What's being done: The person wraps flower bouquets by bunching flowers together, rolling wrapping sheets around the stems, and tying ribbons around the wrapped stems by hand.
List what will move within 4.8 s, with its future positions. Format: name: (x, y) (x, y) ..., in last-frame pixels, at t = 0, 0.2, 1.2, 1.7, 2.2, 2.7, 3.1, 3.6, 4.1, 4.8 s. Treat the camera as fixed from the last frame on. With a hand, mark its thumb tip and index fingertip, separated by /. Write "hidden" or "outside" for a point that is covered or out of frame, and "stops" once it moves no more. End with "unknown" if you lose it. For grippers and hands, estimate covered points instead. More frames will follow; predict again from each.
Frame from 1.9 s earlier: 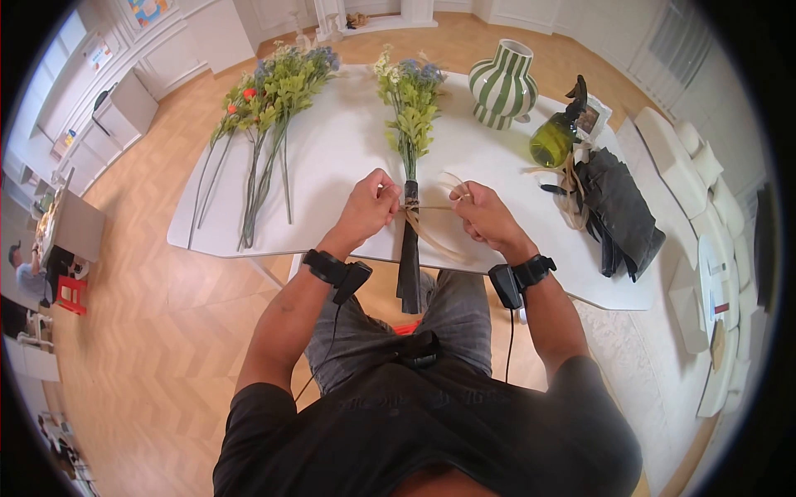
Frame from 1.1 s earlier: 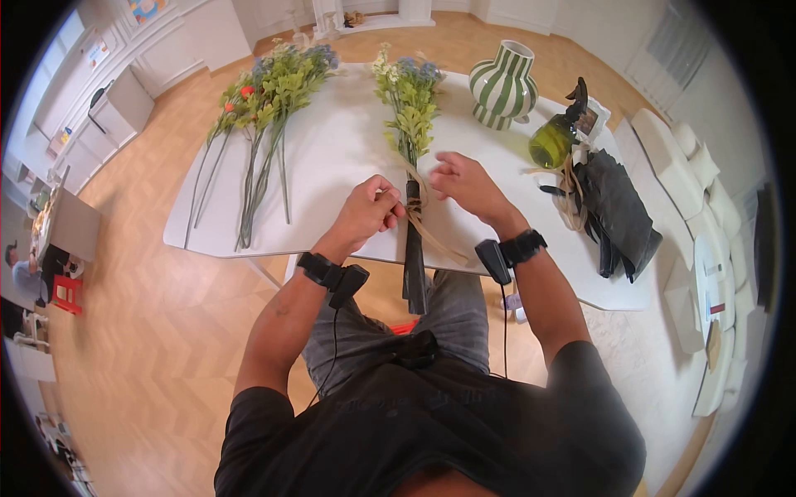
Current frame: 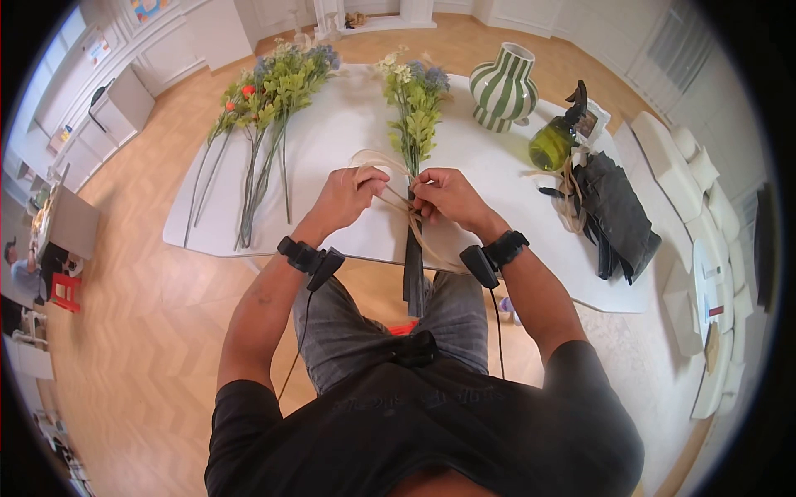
tan ribbon: (409, 206) (410, 207) (413, 213) (409, 210) (410, 223) (413, 215) (404, 205) stops
left hand: (380, 183)/(383, 178) (379, 183)/(380, 177) (417, 167)/(418, 161) (406, 205)/(407, 199) (407, 210)/(402, 210) (406, 201)/(410, 207) (384, 198)/(383, 196) (384, 201)/(383, 195) (383, 198)/(374, 200) (377, 200)/(373, 201)
right hand: (416, 190)/(414, 195) (416, 192)/(414, 198) (413, 205)/(412, 210) (415, 204)/(411, 205) (418, 206)/(417, 198) (420, 200)/(426, 192) (438, 213)/(450, 212) (442, 212)/(455, 214) stops

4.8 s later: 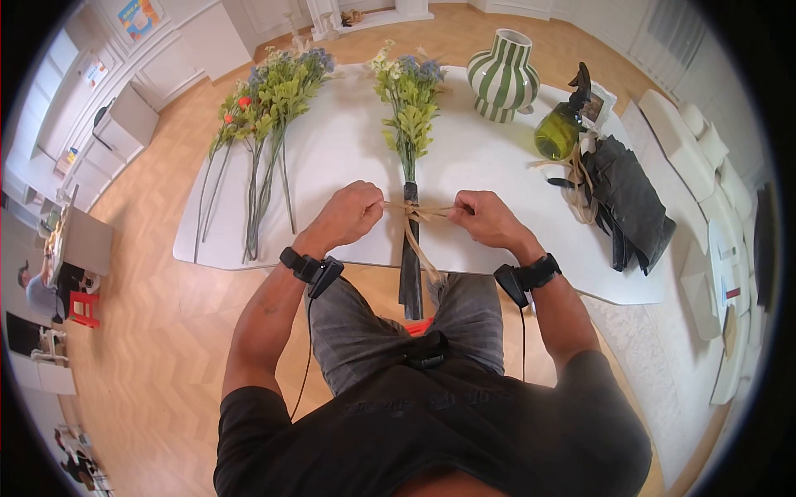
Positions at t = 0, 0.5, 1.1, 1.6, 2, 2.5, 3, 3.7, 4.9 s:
wrapped bouquet of blue and white flowers: (409, 154) (409, 154) (426, 135) (434, 125) (444, 94) stops
tan ribbon: (410, 209) (412, 208) (432, 189) (459, 176) stops
black wrapping sheet: (632, 199) (632, 199) (632, 199) (632, 199) (632, 199) (638, 200) (661, 189) (350, 176) (413, 109)
left hand: (379, 205)/(375, 206) (377, 208)/(374, 208) (420, 188)/(428, 195) (403, 204)/(406, 183) (392, 218)/(394, 210) (391, 211)/(394, 206) (394, 210)/(397, 207) (294, 209)/(304, 187) (428, 172)/(416, 133)
right hand: (451, 213)/(461, 218) (454, 216)/(460, 219) (417, 258)/(424, 221) (437, 228)/(460, 201) (565, 240)/(567, 235) (658, 235)/(671, 244) (684, 205)/(699, 187) (423, 197)/(419, 170) (444, 147)/(438, 159)

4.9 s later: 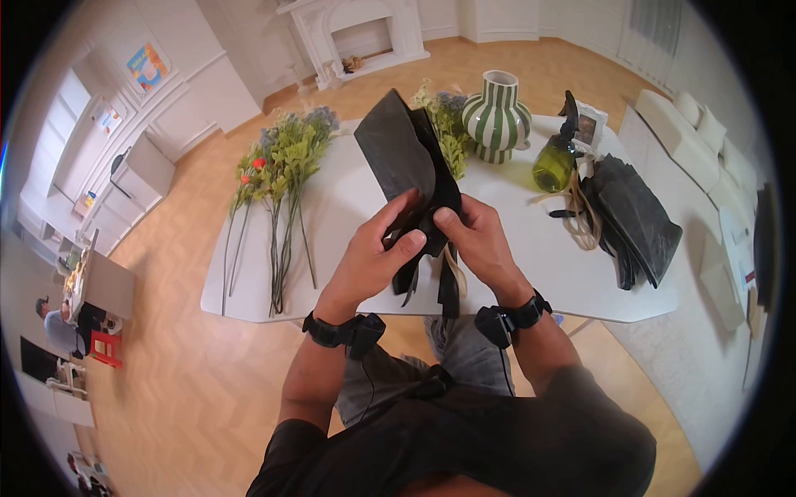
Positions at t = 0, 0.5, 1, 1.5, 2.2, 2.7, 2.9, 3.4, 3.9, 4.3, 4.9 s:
black wrapping sheet: (410, 168) (408, 207) (415, 242) (415, 256) (395, 255) (398, 248) (398, 242) stops
leafy stem with small white flowers: (229, 230) (229, 230) (229, 230) (229, 230) (229, 230) (229, 230) (229, 230) (229, 230) (229, 230) (222, 231) (209, 197)
left hand: (424, 235)/(412, 196) (335, 231)/(341, 216) (320, 277)/(313, 252) (314, 244)/(320, 245) (291, 239)/(286, 243) (251, 247)/(250, 243) (259, 258)/(253, 255) (245, 267)/(244, 264) (222, 260)/(222, 262) (219, 257)/(220, 260) (217, 236)/(223, 236)
right hand: (437, 208)/(435, 218) (482, 197)/(475, 204) (530, 224)/(528, 226) (519, 236)/(519, 243) (489, 240)/(490, 247) (494, 224)/(497, 229) (494, 212)/(497, 218) (520, 206)/(517, 207) (527, 225)/(522, 229) (524, 227)/(521, 229) (532, 215)/(528, 218)

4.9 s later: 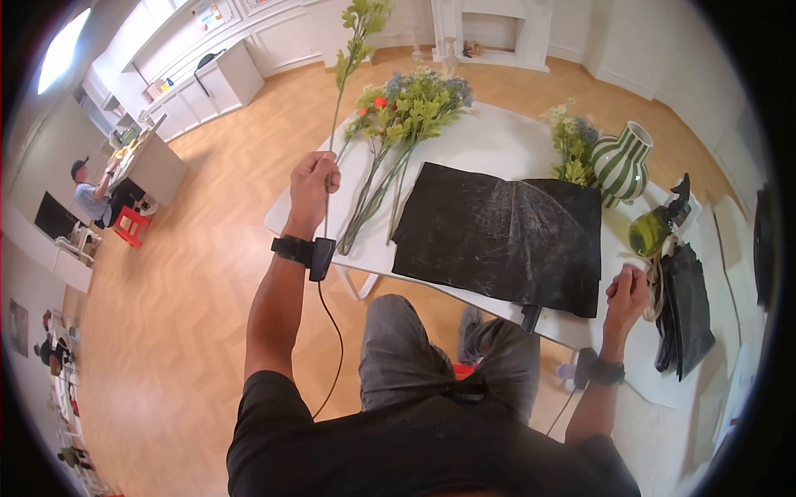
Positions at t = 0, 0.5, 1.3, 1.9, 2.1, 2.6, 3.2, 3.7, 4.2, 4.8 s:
leafy stem with small white flowers: (336, 114) (472, 152) (458, 165) (460, 165) (460, 167) (466, 158) stops
left hand: (330, 157)/(335, 159) (459, 197)/(463, 205) (383, 191)/(384, 192) (349, 177)/(350, 181) (347, 183)/(347, 186) (381, 184)/(374, 185) (366, 172)/(365, 177) (364, 177)/(362, 180) (366, 178)/(370, 181) (367, 185)/(369, 183)
right hand: (628, 268)/(623, 269) (470, 196)/(472, 210) (450, 188)/(455, 204) (456, 186)/(463, 194) (460, 180)/(465, 191) (466, 180)/(468, 191) (464, 183)/(467, 191) (464, 184)/(467, 193) (431, 159)/(434, 170) (390, 173)/(392, 180)

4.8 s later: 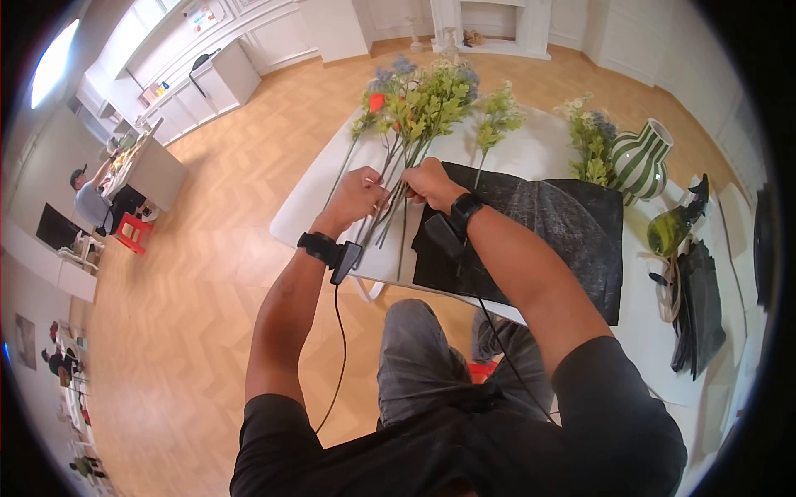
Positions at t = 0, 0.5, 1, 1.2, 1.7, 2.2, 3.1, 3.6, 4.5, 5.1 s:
branch with red and orange blossoms: (389, 153) (380, 147) (392, 157) (369, 144) (299, 133) (220, 151) (469, 146) (479, 165) (472, 165) (472, 162)
bunch of leafy blue flowers: (419, 134) (426, 129) (429, 130) (428, 127) (407, 127) (401, 136) (401, 139) (401, 139) (401, 139) (385, 135)
left hand: (382, 190)/(383, 187) (367, 183)/(372, 180) (382, 194)/(390, 191) (356, 180)/(359, 179) (288, 180)/(293, 171) (211, 210)/(214, 196) (460, 175)/(463, 172) (469, 219)/(457, 207) (439, 197)/(416, 187) (374, 186)/(373, 192)
right hand: (405, 175)/(407, 182) (404, 161)/(408, 171) (403, 160)/(407, 173) (414, 149)/(420, 159) (393, 152)/(400, 158) (383, 164)/(394, 167) (498, 166)/(497, 175) (474, 192)/(482, 206) (470, 181)/(482, 194) (440, 183)/(444, 188)

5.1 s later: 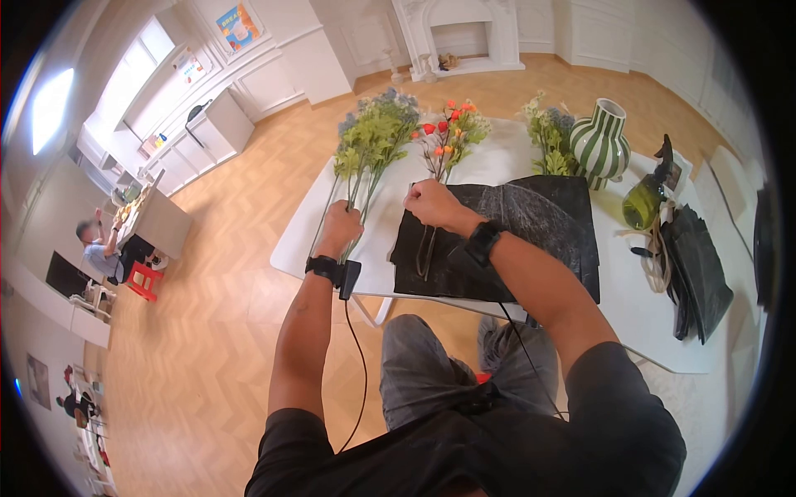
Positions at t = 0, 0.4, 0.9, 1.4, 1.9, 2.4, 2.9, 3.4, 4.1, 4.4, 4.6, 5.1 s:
bunch of leafy blue flowers: (359, 168) (345, 155) (336, 156) (340, 166) (315, 145) (327, 160) (326, 157) (329, 153) (357, 168) (345, 154) (324, 142) (326, 155)
white flower stem with gray-green leaves: hidden (376, 168) (375, 171) (376, 173) (374, 173) (373, 174) (373, 167) (373, 168) (376, 161) (384, 142) (391, 132) (429, 125)
left hand: (354, 213)/(354, 219) (337, 199)/(340, 203) (339, 204)/(339, 210) (346, 207)/(348, 210) (325, 193)/(328, 201) (333, 205)/(337, 213) (332, 203)/(337, 210) (336, 200)/(341, 209) (364, 219)/(351, 215) (345, 209)/(338, 210) (329, 203)/(325, 203) (322, 219)/(325, 211)
right hand: (407, 201)/(413, 205) (388, 216)/(394, 221) (364, 216)/(375, 223) (366, 210)/(367, 218) (361, 210)/(373, 222) (356, 216)/(368, 225) (364, 193)/(371, 198) (368, 190)/(375, 195) (370, 178)/(378, 186) (382, 160)/(389, 169) (388, 153)/(395, 161) (425, 151)/(432, 156)

